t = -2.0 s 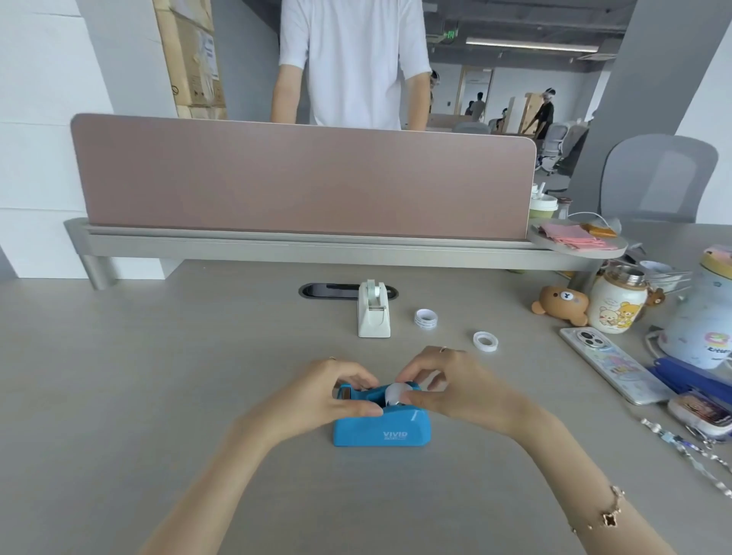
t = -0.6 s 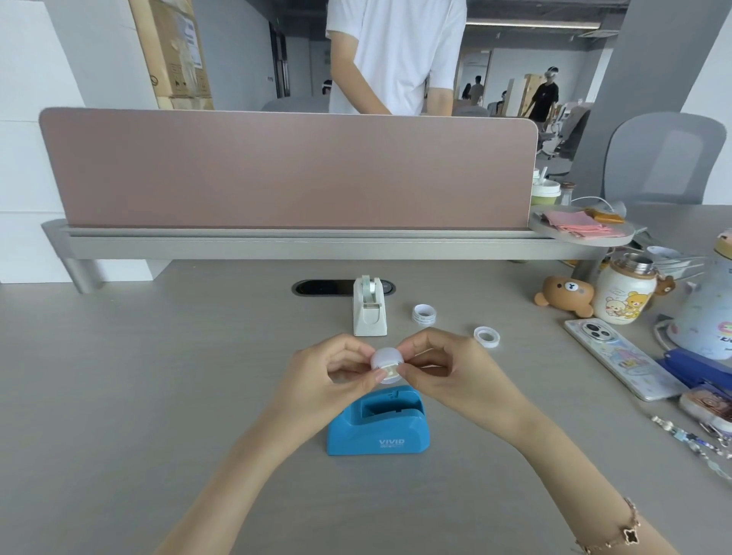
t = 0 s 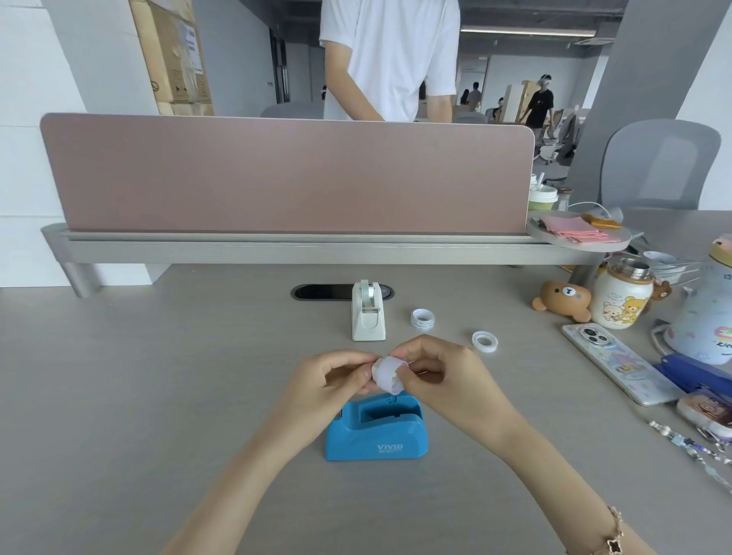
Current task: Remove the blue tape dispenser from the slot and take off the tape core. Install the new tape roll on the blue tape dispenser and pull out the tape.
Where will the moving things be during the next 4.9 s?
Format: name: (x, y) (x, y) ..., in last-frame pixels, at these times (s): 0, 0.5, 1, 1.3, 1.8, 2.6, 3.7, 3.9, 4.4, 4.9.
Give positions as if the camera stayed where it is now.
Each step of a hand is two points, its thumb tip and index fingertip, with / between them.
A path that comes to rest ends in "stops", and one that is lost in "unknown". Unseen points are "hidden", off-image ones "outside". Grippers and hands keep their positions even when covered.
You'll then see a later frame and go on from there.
empty white tape core: (390, 374) (397, 370) (441, 347) (485, 361) hidden hidden (485, 348) stops
small white spindle hub: (377, 372) (379, 366) (364, 348) (348, 341) (338, 320) (343, 325) (395, 344) (394, 344) (389, 345) (386, 348)
clear tape roll: (422, 319) (422, 319) (422, 319) (422, 319) (422, 319) (424, 328) (395, 342) (395, 342) (390, 343) (386, 346)
left hand: (371, 370)/(386, 363) (376, 358)/(385, 357) (361, 343)/(364, 337) (345, 336)/(349, 331) (337, 312)/(339, 309) (339, 319)/(338, 308) (364, 322)/(392, 330) (371, 325)/(390, 330) (379, 331)/(391, 329) (386, 349)/(384, 339)
right hand: (402, 374)/(392, 365) (401, 365)/(392, 361) (452, 346)/(445, 333) (503, 356)/(502, 370) (456, 329)/(453, 311) (422, 330)/(425, 323) (380, 362)/(383, 328) (380, 364)/(383, 328) (389, 370)/(380, 321) (384, 370)/(380, 331)

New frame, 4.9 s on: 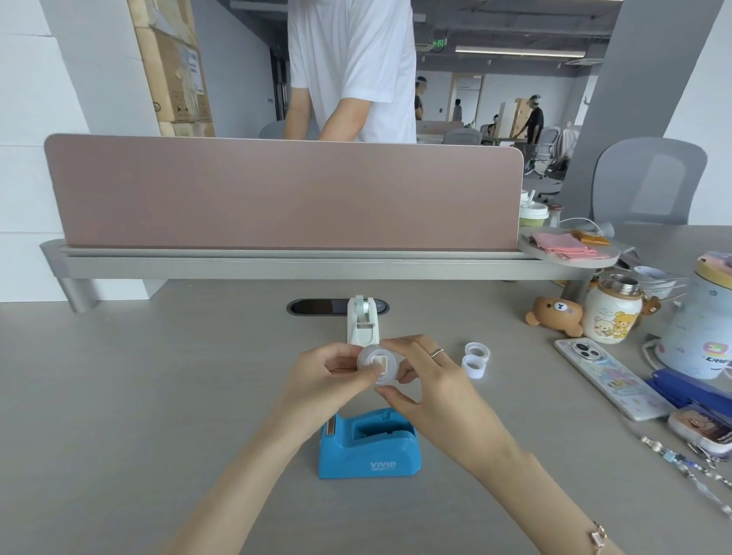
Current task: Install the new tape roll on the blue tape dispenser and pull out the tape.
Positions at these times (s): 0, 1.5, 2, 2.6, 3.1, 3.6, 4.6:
small white spindle hub: (379, 365) (392, 364) (386, 367) (388, 370) (398, 383) (400, 375) (402, 346)
clear tape roll: (377, 364) (388, 361) (384, 363) (386, 368) (391, 382) (397, 376) (402, 346)
left hand: (380, 365)/(378, 355) (384, 366)/(383, 343) (384, 370)/(379, 345) (381, 393)/(386, 344) (377, 397)/(390, 365) (383, 381)/(393, 342) (390, 362)/(379, 335)
right hand: (377, 387)/(373, 348) (382, 383)/(386, 341) (390, 372)/(388, 348) (394, 370)/(384, 361) (404, 377)/(385, 366) (404, 371)/(390, 364) (410, 352)/(439, 376)

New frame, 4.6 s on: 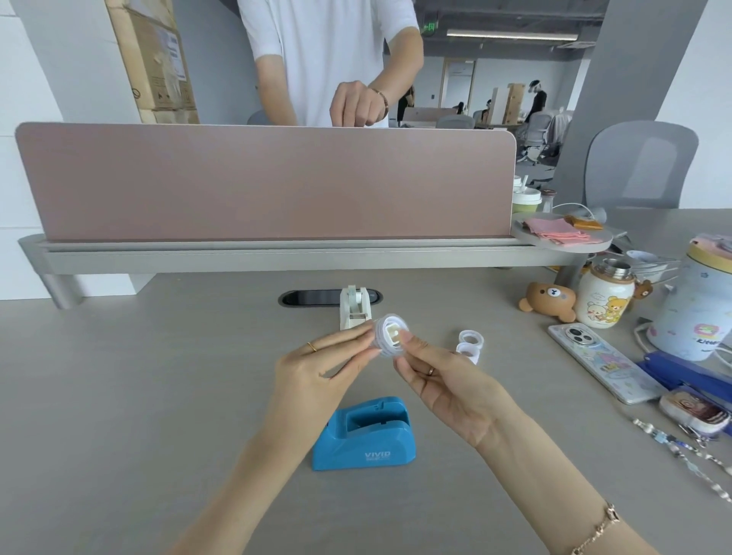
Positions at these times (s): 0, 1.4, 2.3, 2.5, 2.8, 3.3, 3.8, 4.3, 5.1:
small white spindle hub: (393, 335) (385, 346) (385, 350) (387, 342) (388, 339) (392, 334) (382, 344) (377, 337) (372, 336)
clear tape roll: (391, 335) (381, 347) (384, 349) (386, 342) (386, 339) (389, 334) (381, 335) (377, 336) (372, 335)
left hand: (382, 352)/(370, 325) (360, 340)/(368, 328) (387, 369)/(377, 325) (382, 362)/(371, 321) (380, 356)/(362, 336) (379, 350)/(373, 320) (384, 347)/(384, 337) (380, 341)/(392, 335) (371, 337)/(383, 333)
right hand: (402, 342)/(431, 365) (399, 343)/(378, 348) (393, 344)/(385, 338) (398, 340)/(385, 335) (398, 340)/(386, 340) (407, 335)/(387, 331) (390, 343)/(388, 307) (392, 344)/(384, 315) (386, 350)/(388, 325)

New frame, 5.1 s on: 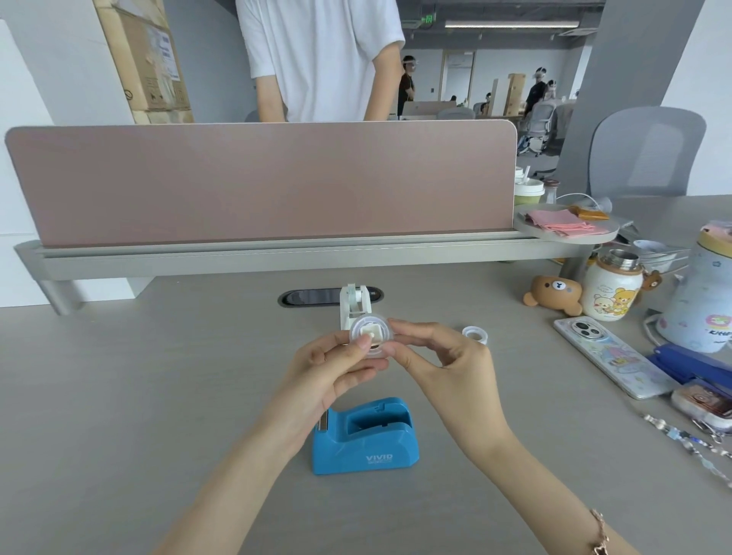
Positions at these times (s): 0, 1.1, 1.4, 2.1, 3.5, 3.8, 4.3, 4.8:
small white spindle hub: (371, 336) (371, 351) (374, 352) (373, 353) (371, 342) (373, 340) (381, 345) (382, 354)
clear tape roll: (371, 335) (371, 349) (374, 350) (372, 352) (369, 340) (372, 334) (381, 339) (381, 346)
left hand: (369, 338)/(382, 333) (371, 346)/(387, 347) (377, 345)/(386, 348) (373, 347)/(386, 351) (371, 339)/(375, 343) (375, 336)/(388, 336) (357, 332)/(374, 341) (349, 340)/(355, 344)
right hand: (384, 351)/(387, 324) (401, 345)/(392, 336) (405, 346)/(400, 343) (404, 343)/(404, 344) (430, 308)/(405, 335) (379, 360)/(368, 347) (387, 349)/(381, 341) (377, 361)/(382, 345)

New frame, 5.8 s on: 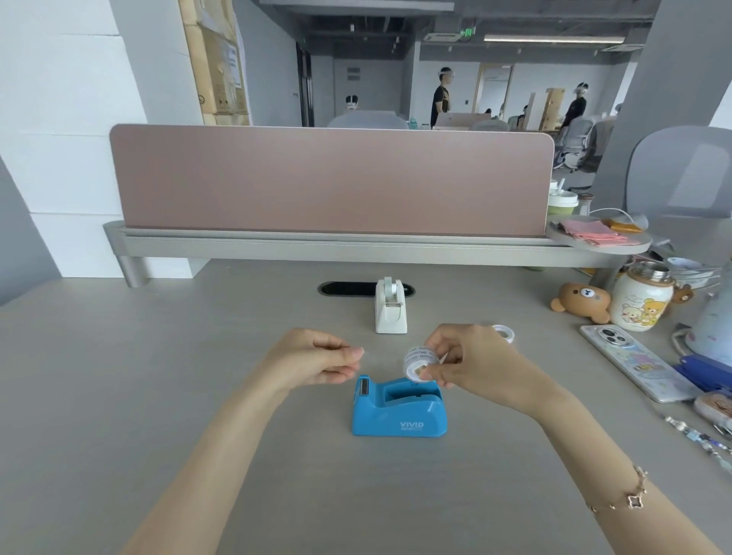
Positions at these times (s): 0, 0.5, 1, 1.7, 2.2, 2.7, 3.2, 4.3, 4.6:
small white spindle hub: (422, 371) (424, 386) (412, 391) hidden hidden hidden hidden hidden hidden
clear tape roll: (421, 364) (422, 379) (410, 384) stops
left hand: (365, 351)/(362, 355) (357, 367)/(350, 369) (348, 367)/(339, 374) (349, 377)/(345, 384) (345, 381)/(339, 388) (344, 381)/(339, 387) (355, 389)/(350, 400) (352, 432)/(342, 382) (366, 430)/(374, 391)
right hand: (422, 373)/(426, 362) (419, 384)/(423, 373) (416, 383)/(416, 379) (436, 381)/(437, 397) (432, 377)/(427, 389) (431, 377)/(427, 385) (429, 378)/(428, 385) (426, 392)/(419, 375) (430, 413)/(444, 370)

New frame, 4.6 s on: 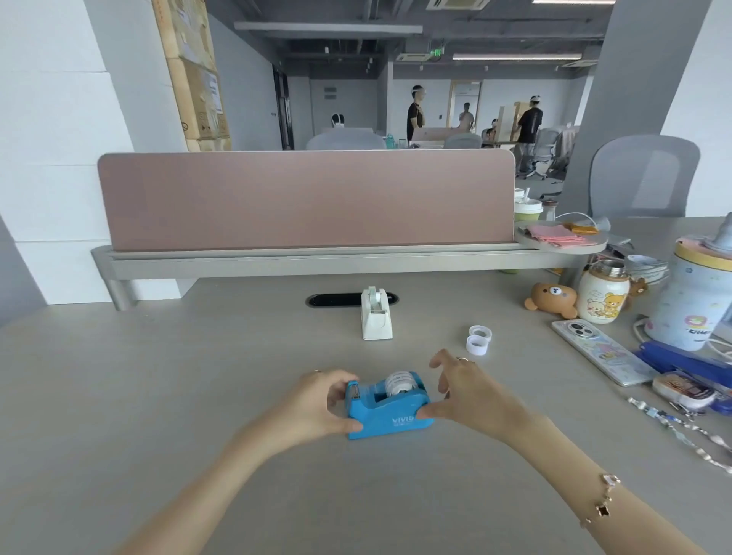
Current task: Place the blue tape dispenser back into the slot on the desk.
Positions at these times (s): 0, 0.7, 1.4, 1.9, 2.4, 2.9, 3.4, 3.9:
blue tape dispenser: (389, 411) (379, 399) (335, 337) (336, 315) (337, 314) (340, 314) stops
clear tape roll: (399, 383) (379, 370) (334, 315) (335, 295) (337, 294) (339, 295) stops
left hand: (358, 429)/(364, 392) (372, 429)/(369, 400) (333, 360)/(338, 336) (335, 334)/(338, 310) (335, 336)/(341, 312) (340, 334)/(343, 309) (339, 336)/(344, 309) (340, 336)/(335, 311)
right hand: (416, 409)/(428, 369) (389, 426)/(385, 368) (345, 349)/(349, 339) (350, 325)/(353, 336) (350, 323)/(352, 332) (356, 324)/(356, 332) (380, 329)/(402, 303) (379, 327)/(385, 309)

